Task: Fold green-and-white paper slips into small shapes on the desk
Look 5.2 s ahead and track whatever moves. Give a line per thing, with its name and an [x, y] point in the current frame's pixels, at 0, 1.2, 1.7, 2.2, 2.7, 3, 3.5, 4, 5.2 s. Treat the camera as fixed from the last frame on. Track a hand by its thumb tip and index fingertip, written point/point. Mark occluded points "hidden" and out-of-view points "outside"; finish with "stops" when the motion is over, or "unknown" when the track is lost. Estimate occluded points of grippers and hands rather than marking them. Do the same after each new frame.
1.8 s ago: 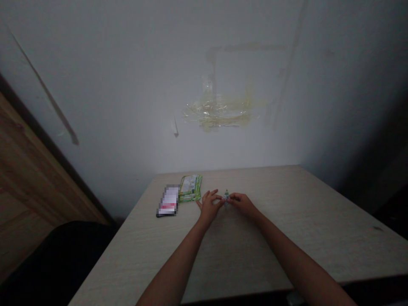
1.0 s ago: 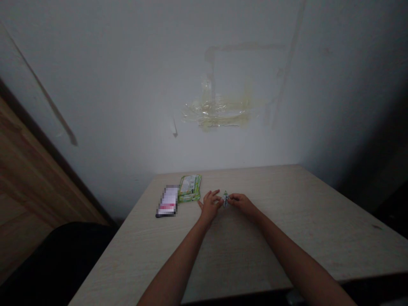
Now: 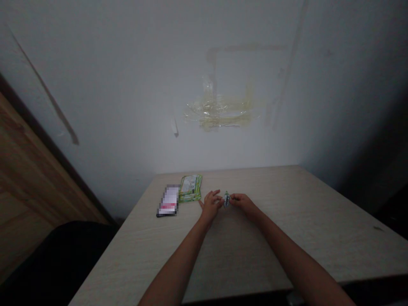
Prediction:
small folded green-and-white paper slip: [226, 199] [226, 198] [225, 199] [226, 201] [237, 191] [243, 189] stops
left hand: [223, 201]/[224, 202] [222, 201]/[223, 200] [223, 203]/[223, 202] [222, 203]/[222, 198] [221, 206]/[222, 202] [221, 206]/[222, 202] [221, 206]/[222, 202] [220, 205]/[221, 203] [206, 198]/[203, 192]
right hand: [229, 201]/[228, 204] [229, 200]/[227, 202] [230, 196]/[227, 194] [232, 200]/[231, 199] [243, 195]/[242, 194] [248, 194]/[247, 194] [248, 194]/[248, 194] [247, 191]/[248, 190] [230, 203]/[226, 202]

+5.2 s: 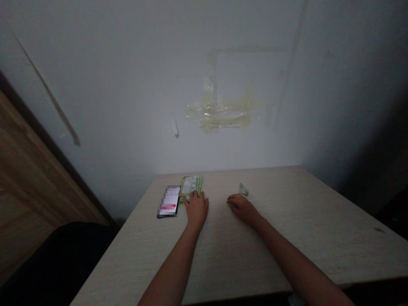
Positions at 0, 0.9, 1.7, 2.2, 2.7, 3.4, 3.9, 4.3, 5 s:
green-and-white printed paper slip: [191, 186] [197, 187] [219, 192] [221, 193] [221, 197] [221, 198] [221, 197] [224, 199] [225, 201]
left hand: [206, 199]/[203, 193] [205, 196]/[204, 197] [219, 203]/[220, 199] [220, 207]/[220, 202] [222, 209]/[222, 204] [223, 211]/[222, 205] [222, 204]/[222, 201] [222, 203]/[221, 194] [221, 204]/[222, 203]
right hand: [230, 205]/[226, 203] [231, 204]/[226, 204] [232, 204]/[227, 202] [232, 206]/[227, 203] [231, 209]/[226, 203] [231, 209]/[226, 202] [231, 208]/[227, 199] [233, 201]/[230, 195] [234, 201]/[232, 200]

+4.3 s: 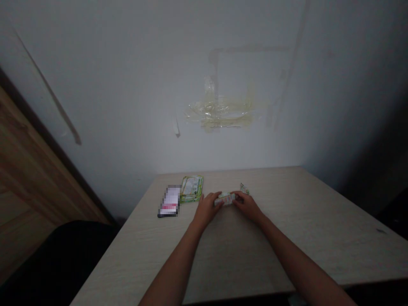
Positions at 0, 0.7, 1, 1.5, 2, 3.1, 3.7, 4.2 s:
left hand: [222, 202]/[222, 193] [222, 204]/[222, 202] [222, 206]/[223, 205] [223, 206]/[223, 206] [222, 208]/[225, 205] [219, 206]/[220, 203] stops

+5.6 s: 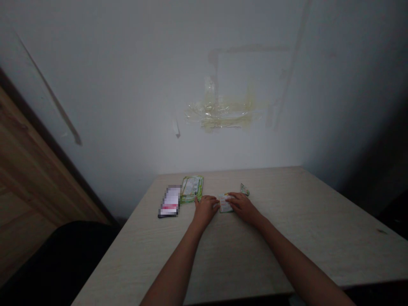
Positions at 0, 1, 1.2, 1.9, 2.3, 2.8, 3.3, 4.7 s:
right hand: [231, 204]/[226, 201] [232, 205]/[228, 199] [232, 204]/[228, 201] [232, 205]/[228, 201] [233, 202]/[228, 201] [232, 202]/[229, 201] [232, 203]/[229, 201] [234, 202]/[235, 200]

